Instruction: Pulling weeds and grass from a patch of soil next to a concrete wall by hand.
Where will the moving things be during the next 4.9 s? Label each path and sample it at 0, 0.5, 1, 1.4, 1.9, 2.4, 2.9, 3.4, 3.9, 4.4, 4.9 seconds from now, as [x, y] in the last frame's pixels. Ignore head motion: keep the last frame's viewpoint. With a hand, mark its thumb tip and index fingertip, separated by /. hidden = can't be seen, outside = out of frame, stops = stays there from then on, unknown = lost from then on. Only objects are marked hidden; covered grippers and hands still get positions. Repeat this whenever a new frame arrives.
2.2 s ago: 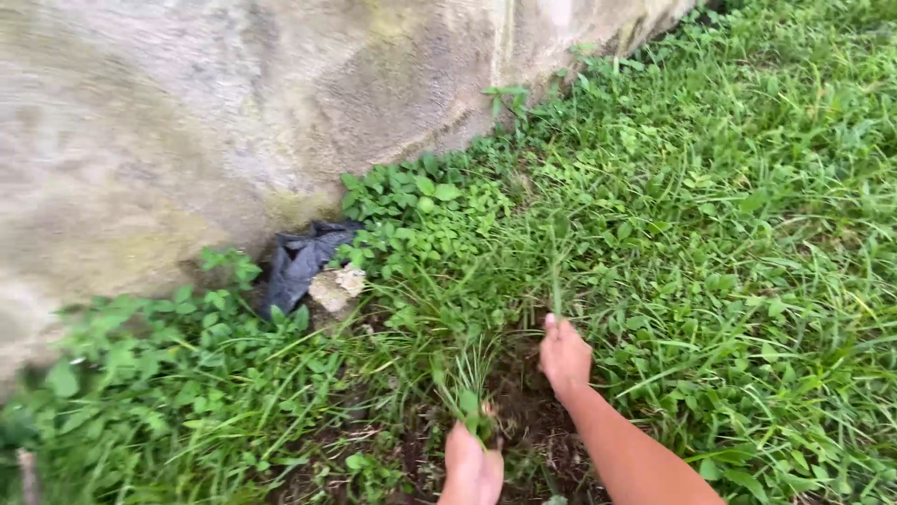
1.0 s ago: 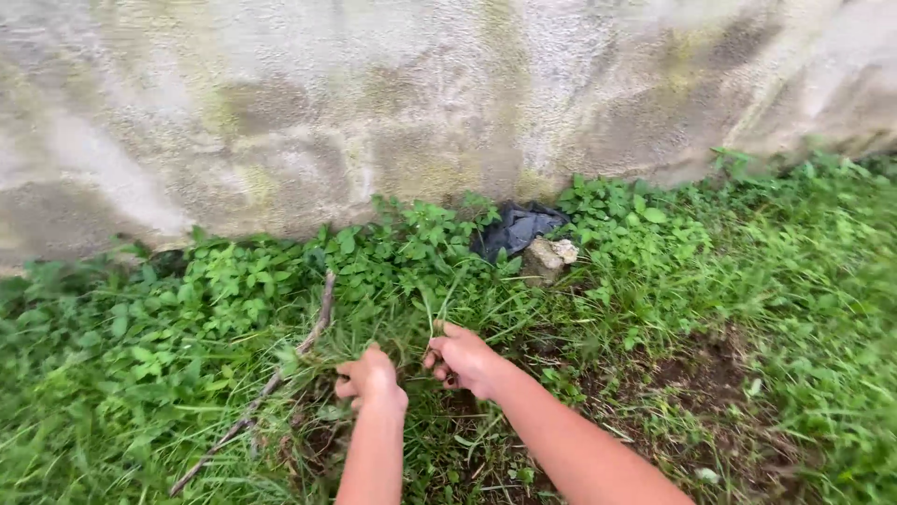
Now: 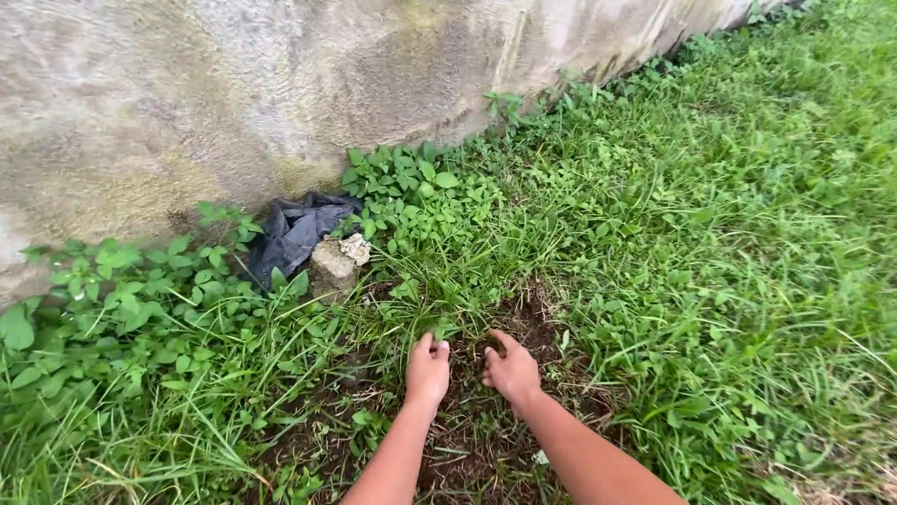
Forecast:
bunch of long green grass: [437, 297] [437, 297] [437, 297] [427, 302] [420, 302] [422, 292] [397, 336] [376, 309] [400, 300] [418, 282] [363, 318]
left hand: [445, 344]/[439, 336] [454, 314]/[437, 307] [455, 306]/[427, 297] [425, 301]/[433, 320] [430, 321]/[417, 316] [433, 295]/[427, 309] [406, 340]/[420, 364] [412, 315]/[376, 303] [417, 310]/[403, 305] [428, 288]/[432, 293] [385, 324]/[374, 332]
right hand: [487, 352]/[490, 330] [484, 314]/[473, 330] [482, 321]/[470, 342] stops

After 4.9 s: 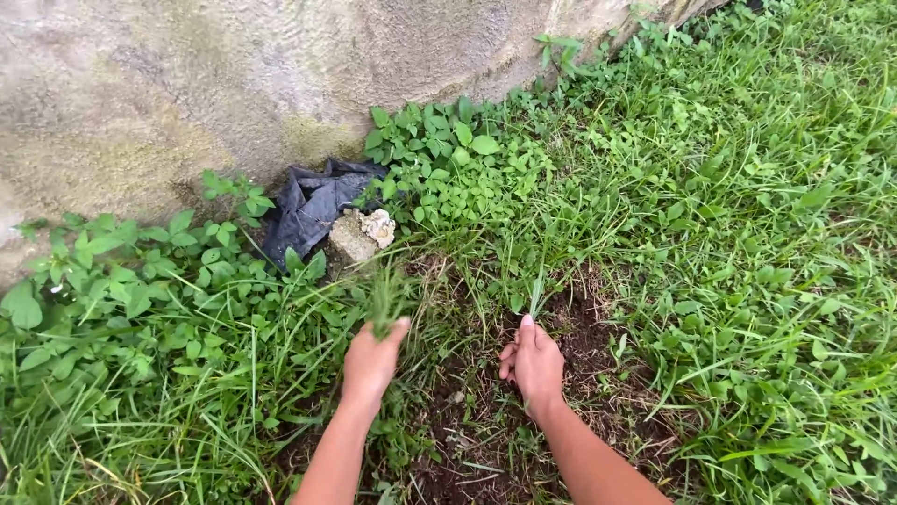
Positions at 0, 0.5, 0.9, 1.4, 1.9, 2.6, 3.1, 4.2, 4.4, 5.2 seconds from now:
single grass blade: [535, 296] [538, 295] [534, 294] [533, 296] [474, 333] hidden hidden hidden hidden hidden
bunch of long green grass: [384, 302] [449, 265] [423, 273] [390, 329] [253, 383] outside stops
small wisp of grass: hidden hidden hidden hidden hidden hidden hidden hidden [399, 344] [390, 328]
left hand: [407, 321]/[395, 326] [471, 288]/[452, 278] [436, 274]/[444, 296] [375, 335]/[392, 339] [217, 419]/[233, 425] outside [419, 413]/[420, 388] [396, 343]/[391, 337] [416, 360]/[394, 343] [397, 338]/[390, 332]
right hand: [529, 317]/[513, 343] [529, 317]/[515, 342] [526, 315]/[511, 340] [525, 317]/[512, 342] [459, 374]/[442, 386] outside [533, 501]/[510, 478] [477, 398]/[470, 375] [457, 387]/[460, 355] [494, 373]/[484, 376]

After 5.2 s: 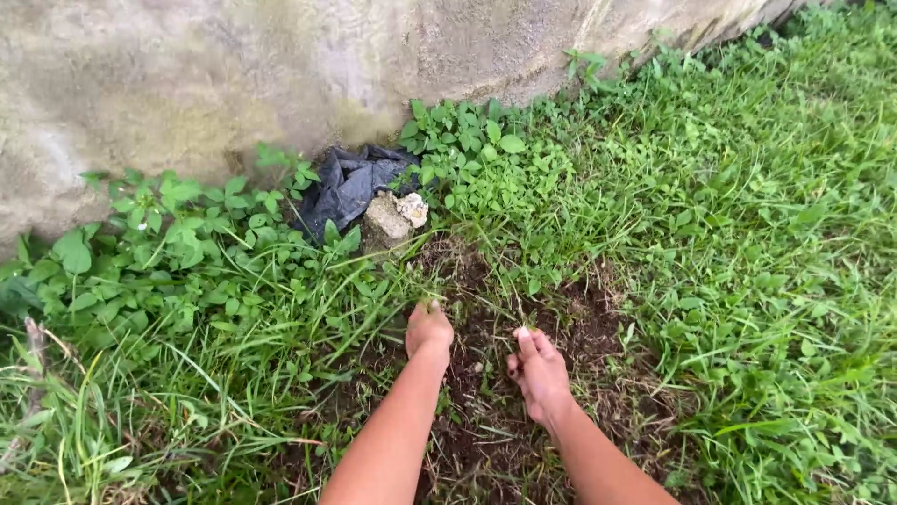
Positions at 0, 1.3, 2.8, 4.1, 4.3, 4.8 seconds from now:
small wisp of grass: [428, 297] [434, 303] [353, 353] hidden hidden hidden
thin pale grass stems: [523, 320] [532, 319] [518, 344] hidden hidden hidden
small tuft of weeds and roots: hidden hidden hidden hidden [500, 471] [507, 502]
left hand: [435, 306]/[426, 302] [442, 314]/[432, 309] [343, 355]/[341, 343] [492, 491]/[492, 466] [492, 483]/[488, 490] outside
right hand: [523, 337]/[514, 339] [540, 318]/[545, 307] [542, 341]/[537, 347] outside/[588, 473] outside/[584, 504] outside

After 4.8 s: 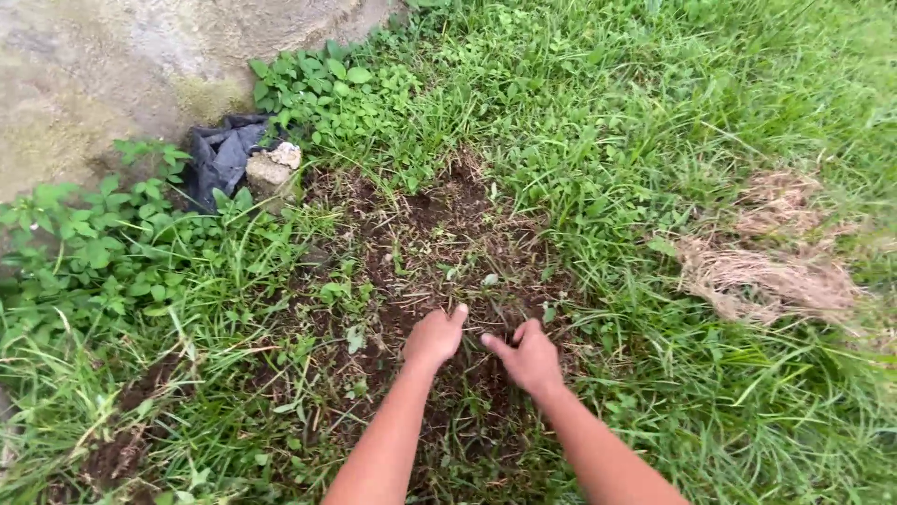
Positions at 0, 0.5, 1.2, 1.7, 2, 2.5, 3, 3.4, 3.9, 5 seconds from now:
small tuft of weeds and roots: [454, 309] [470, 336] [439, 307] [496, 291] [467, 279] [364, 317] [124, 345] hidden hidden hidden
small bits of grass and roots: [507, 325] [517, 340] [523, 299] [554, 293] [545, 292] [467, 277] hidden hidden hidden hidden
left hand: [464, 306]/[451, 328] [474, 337]/[473, 342] [433, 306]/[444, 320] [513, 291]/[489, 298] [470, 278]/[475, 288] [357, 305]/[368, 323] [145, 351]/[71, 356] [407, 342]/[401, 348] [424, 346]/[422, 350] [415, 312]/[409, 309]
right hand: [487, 340]/[521, 341] [513, 338]/[515, 351] [536, 298]/[524, 302] [565, 280]/[568, 286] [536, 303]/[542, 287] [473, 274]/[469, 286] [256, 335]/[245, 274] [481, 341]/[467, 331] [484, 358]/[474, 349] [523, 330]/[519, 321]

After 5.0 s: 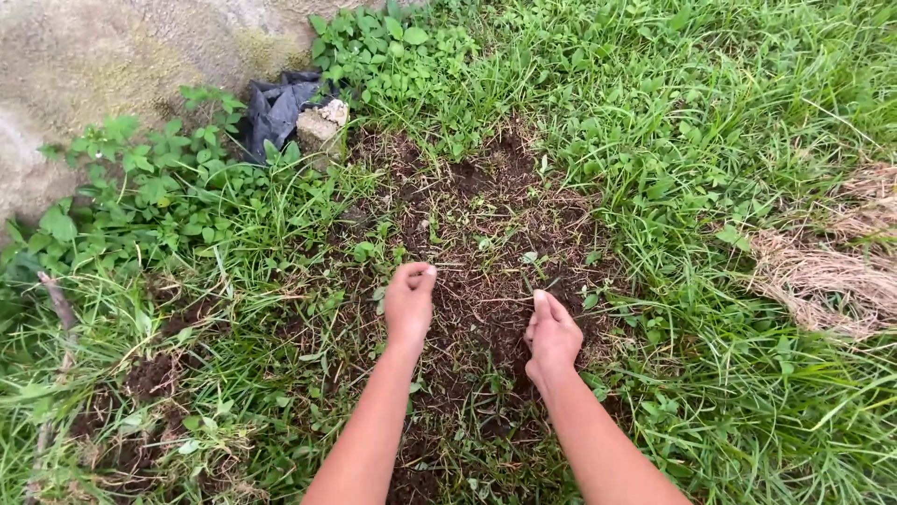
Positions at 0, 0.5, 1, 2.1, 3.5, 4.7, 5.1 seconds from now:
small weed scraps: [425, 272] [484, 248] [415, 247] hidden hidden hidden hidden
handful of grass and weeds: hidden hidden hidden hidden [650, 215] [599, 269] [630, 252]
left hand: [433, 270]/[427, 268] [487, 258]/[482, 259] [403, 241]/[412, 239] [346, 265]/[299, 248] [676, 228]/[666, 228] [574, 255]/[598, 258] [615, 219]/[627, 237]
right hand: [539, 299]/[537, 292] [533, 296]/[529, 294] [538, 292]/[533, 290] [468, 289]/[455, 266] [749, 205]/[728, 196] [702, 211]/[687, 206] [652, 223]/[672, 192]

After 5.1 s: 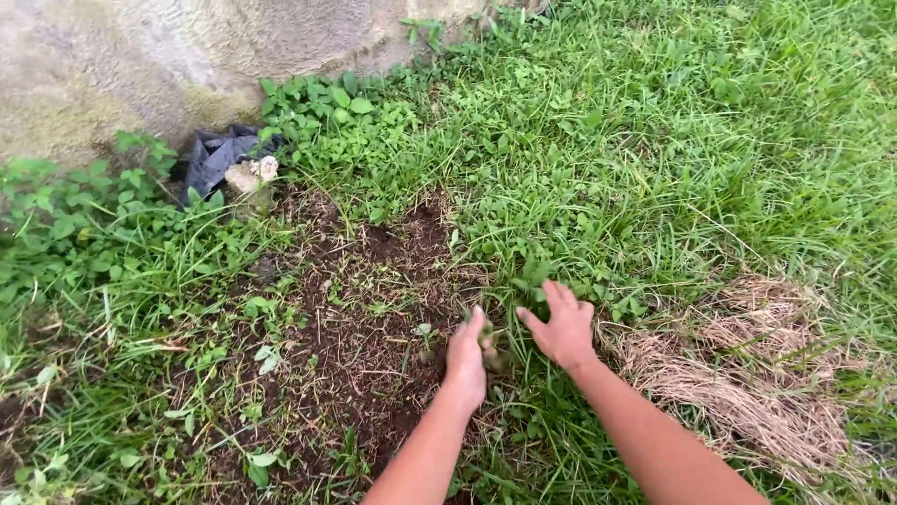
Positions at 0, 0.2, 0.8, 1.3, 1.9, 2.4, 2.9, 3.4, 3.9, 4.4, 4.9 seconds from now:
handful of grass and weeds: [485, 341] [504, 350] [484, 293] [506, 259] [474, 280] [431, 370] [413, 377] [422, 361] [414, 367] [420, 400] [398, 385]
pale broad-leaf sprig: [533, 278] [531, 276] [591, 294] [586, 289] [583, 284] [531, 342] [358, 384] [359, 350] [346, 362] [337, 416] [327, 379]
tuft of grass blades: hidden hidden hidden hidden hidden hidden [521, 344] [477, 337] [546, 351] [457, 397] [420, 397]
left hand: [474, 305]/[486, 324] [505, 329]/[516, 339] [495, 288]/[487, 290] [518, 265]/[522, 274] [460, 289]/[477, 303] [421, 363]/[439, 380] [396, 357]/[419, 365] [420, 340]/[432, 352] [410, 355]/[427, 362] [451, 420]/[459, 408] [391, 361]/[400, 370]
right hand: [523, 309]/[546, 279] [525, 294]/[529, 285] [579, 318]/[565, 324] [569, 315]/[559, 321] [570, 306]/[557, 311] [524, 359]/[507, 351] [530, 348]/[533, 323] [463, 354]/[464, 346] [549, 360]/[532, 364] [476, 399]/[439, 379] [451, 435]/[510, 396]

